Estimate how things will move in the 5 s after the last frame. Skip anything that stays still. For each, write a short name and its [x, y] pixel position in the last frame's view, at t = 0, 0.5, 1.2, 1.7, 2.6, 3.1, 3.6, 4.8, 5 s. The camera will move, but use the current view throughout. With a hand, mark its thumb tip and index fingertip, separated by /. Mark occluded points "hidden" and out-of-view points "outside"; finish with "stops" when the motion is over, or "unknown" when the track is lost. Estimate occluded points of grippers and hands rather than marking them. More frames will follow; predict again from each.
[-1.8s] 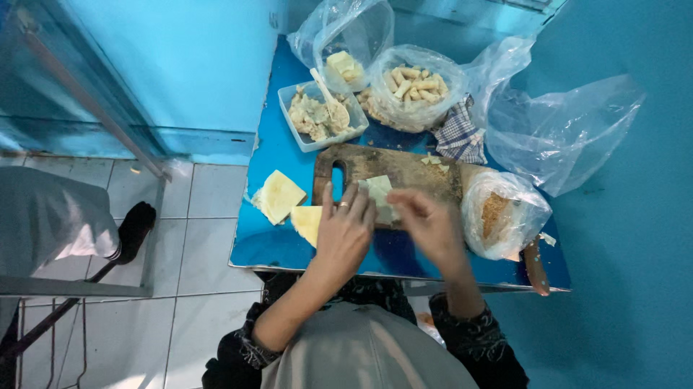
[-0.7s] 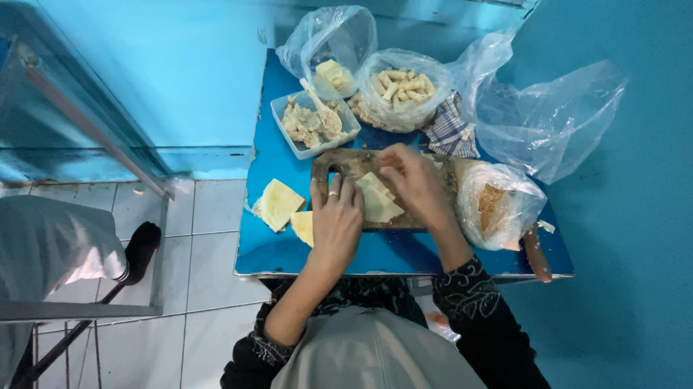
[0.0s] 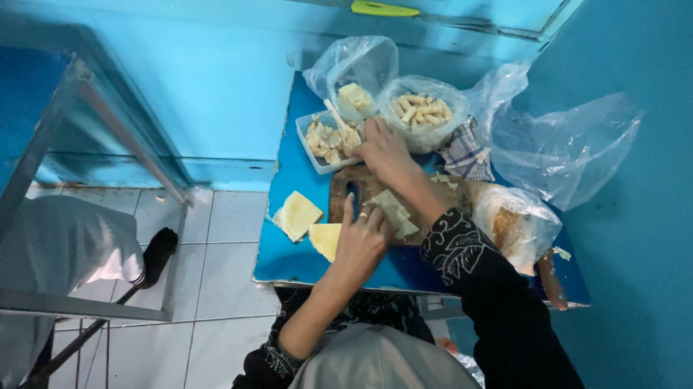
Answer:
left hand: [392, 232]/[382, 223] [397, 234]/[382, 217] [397, 241]/[378, 231] [392, 240]/[377, 230] [367, 233]/[358, 222] [368, 232]/[362, 226] [373, 233]/[369, 228] [377, 232]/[378, 227] [370, 240]/[370, 230]
right hand: [365, 156]/[353, 155] [385, 153]/[367, 150] [404, 223]/[380, 189] [482, 252]/[466, 225] [514, 221]/[537, 213] [385, 234]/[387, 221] [407, 232]/[412, 209] [395, 233]/[396, 220] [396, 238]/[395, 226]

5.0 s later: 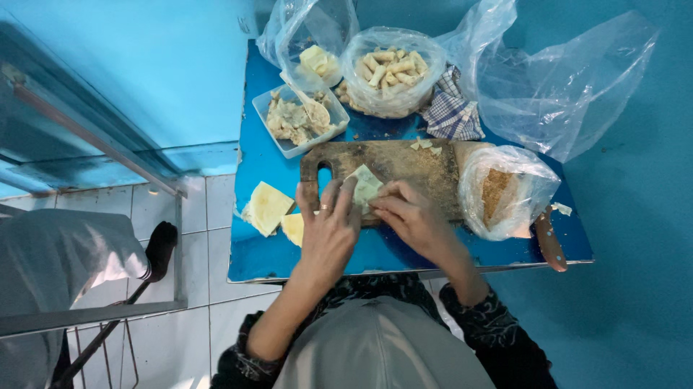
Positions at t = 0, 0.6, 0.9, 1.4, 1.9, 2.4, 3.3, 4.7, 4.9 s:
pale pastry wrapper: [365, 193] [368, 192] [364, 193] [362, 192] [363, 189] [361, 187] [393, 61] hidden hidden
pale pastry wrapper piece: [363, 173] [363, 173] [363, 173] [363, 173] [363, 173] [363, 173] [363, 173] [351, 173] [346, 175]
left hand: [351, 220]/[349, 209] [358, 199]/[354, 191] [355, 208]/[355, 200] [355, 203]/[356, 194] [355, 197]/[356, 187] [341, 199]/[340, 183] [353, 191]/[344, 185] [341, 182]/[339, 166] [342, 181]/[339, 165]
right hand: [378, 214]/[375, 202] [372, 203]/[377, 192] [374, 207]/[374, 197] [369, 198]/[372, 185] [373, 195]/[376, 188] [369, 176]/[373, 170] [393, 64]/[417, 39] [361, 184]/[363, 176] [359, 190]/[358, 176]

